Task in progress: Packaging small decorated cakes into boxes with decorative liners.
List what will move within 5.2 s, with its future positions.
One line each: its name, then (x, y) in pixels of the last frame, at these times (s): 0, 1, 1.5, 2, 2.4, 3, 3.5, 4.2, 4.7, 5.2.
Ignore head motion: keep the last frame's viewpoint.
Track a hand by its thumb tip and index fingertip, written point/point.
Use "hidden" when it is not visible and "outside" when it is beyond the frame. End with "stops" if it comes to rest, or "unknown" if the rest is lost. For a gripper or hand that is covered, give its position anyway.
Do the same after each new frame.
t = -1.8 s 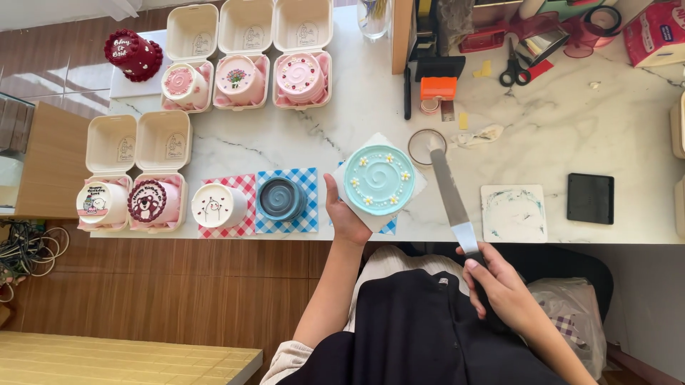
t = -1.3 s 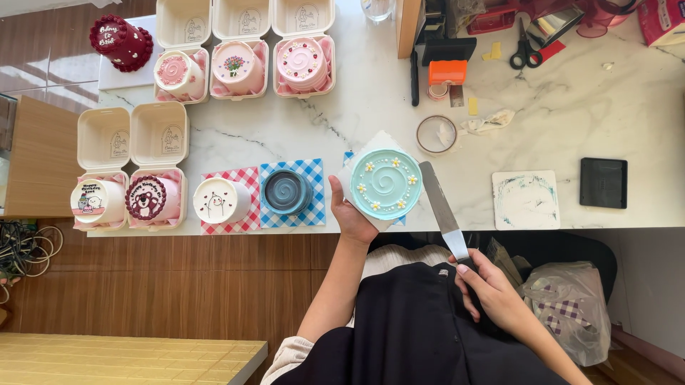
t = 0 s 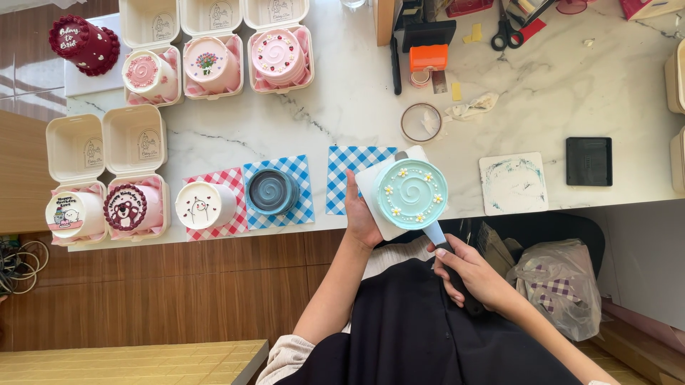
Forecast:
light blue cake with daisies: (410, 194) (406, 187) (394, 183) (374, 187) (369, 187) (371, 179) (369, 177) (358, 172) stops
offset spatula with black handle: (435, 233) (422, 226) (408, 221) (390, 220) (383, 220) (377, 214) (375, 211) (378, 208) stops
white square cake board: (394, 195) (391, 191) (376, 189) (359, 207) (354, 225) (315, 267) (309, 265) (444, 203) (553, 146) (512, 169)
left hand: (347, 171)/(399, 163) (342, 172)/(391, 160) (330, 171)/(376, 157) (314, 199)/(353, 177) (306, 222)/(341, 201) (265, 272)/(302, 248) (257, 267)/(297, 244) (367, 183)/(419, 179) (373, 207)/(413, 194) (362, 233)/(391, 206)
right hand: (439, 252)/(428, 252) (429, 242)/(419, 246) (418, 234)/(413, 243) (399, 236)/(396, 242) (391, 235)/(388, 240) (383, 229)/(380, 233) (380, 226)/(384, 223) (496, 228)/(486, 224) (591, 163)/(594, 159) (560, 198)/(551, 187)

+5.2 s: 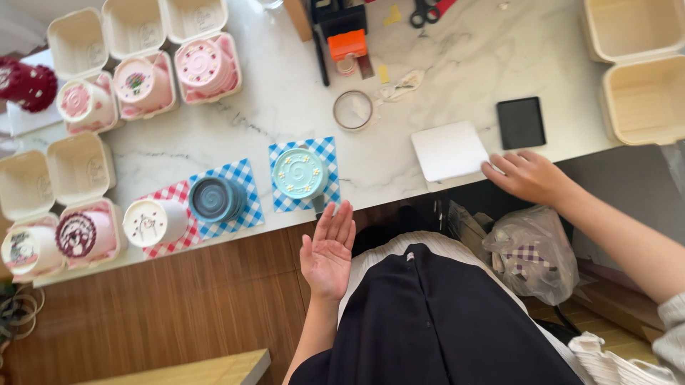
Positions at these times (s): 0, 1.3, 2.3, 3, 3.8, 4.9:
left hand: (301, 234)/(331, 204) (306, 233)/(300, 211) (307, 225)/(293, 204) (309, 224)/(292, 203) (303, 230)/(295, 213) (303, 233)/(294, 213)
right hand: (499, 172)/(488, 162) (326, 213)/(336, 195) (334, 208)/(342, 190) (332, 208)/(340, 192) (328, 212)/(338, 196) (332, 208)/(341, 189)

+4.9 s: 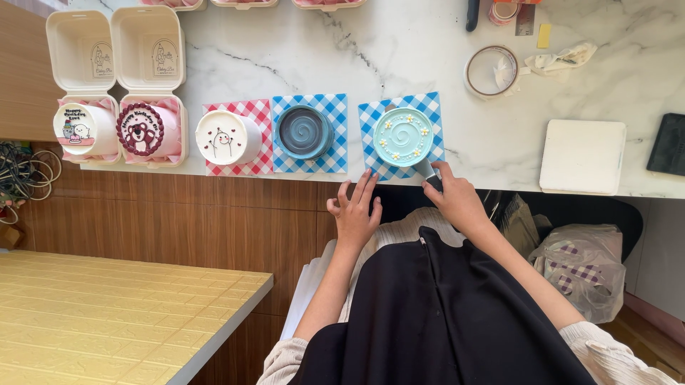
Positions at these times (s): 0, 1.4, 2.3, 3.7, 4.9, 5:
light blue cake with daisies: (404, 137) (406, 136) (401, 179) (447, 191) (434, 137) (432, 134)
offset spatula with black handle: (425, 169) (426, 168) (432, 203) (477, 215) (489, 66) (473, 57)
blue gingham paper liner: (401, 137) (403, 136) (398, 174) (436, 185) (429, 142) (425, 142)
left hand: (376, 199)/(374, 175) (375, 200)/(373, 181) (367, 198)/(378, 186) (409, 176)/(438, 159) (402, 118)/(431, 107) (397, 119)/(426, 107)
right hand: (423, 184)/(436, 165) (426, 182)/(438, 163) (435, 218)/(439, 194) (490, 235)/(491, 210) (469, 108)/(495, 91) (455, 105)/(479, 82)

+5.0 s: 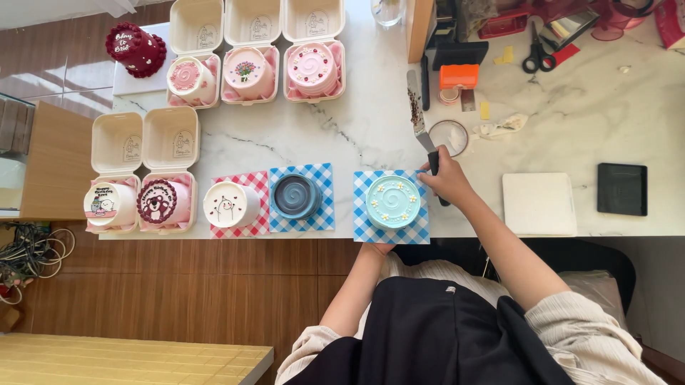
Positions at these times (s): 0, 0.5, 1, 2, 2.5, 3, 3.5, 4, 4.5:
light blue cake with daisies: (393, 201) (373, 193) (373, 183) stops
offset spatula with black handle: (424, 138) (408, 131) (403, 129) (584, 236) (607, 235) (659, 266) outside (623, 202) (568, 199)
blue gingham paper liner: (392, 206) (376, 201) (371, 199) (376, 182) stops
white paper tissue: hidden hidden hidden hidden hidden outside outside (568, 143) (597, 168)
left hand: (367, 188)/(391, 178) (344, 212)/(369, 200) (350, 226)/(356, 232) (478, 143)/(483, 132) (480, 138)/(480, 133) outside outside (547, 141)/(535, 138) (550, 184)/(575, 181)
right hand: (414, 175)/(432, 156) (401, 169)/(415, 148) (396, 165)/(411, 146) (555, 258)/(572, 259) (586, 257)/(596, 260) (626, 280)/(636, 284) (661, 284)/(666, 288) (614, 236)/(614, 229) (559, 223)/(552, 222)

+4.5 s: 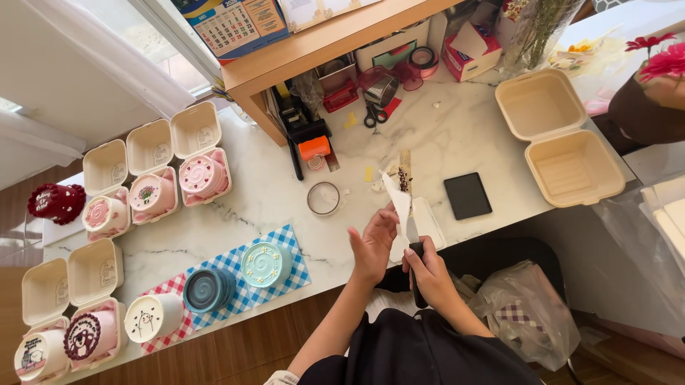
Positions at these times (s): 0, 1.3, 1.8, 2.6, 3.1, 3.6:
offset spatula with black handle: (410, 227) (423, 279) (440, 266) (408, 243) (410, 248) (415, 260)
white paper tissue: (397, 203) (395, 233) (384, 215) (398, 230) (396, 227) (377, 201)
left hand: (364, 227)/(390, 216) (398, 237)/(399, 233) (387, 229)/(379, 232) (402, 244)/(398, 229) (415, 240)/(415, 233) (396, 216)/(394, 211)
right hand: (408, 250)/(407, 249) (430, 307)/(442, 303) (448, 303)/(453, 297) (407, 269)/(409, 262) (411, 276)/(415, 266) (421, 290)/(423, 280)

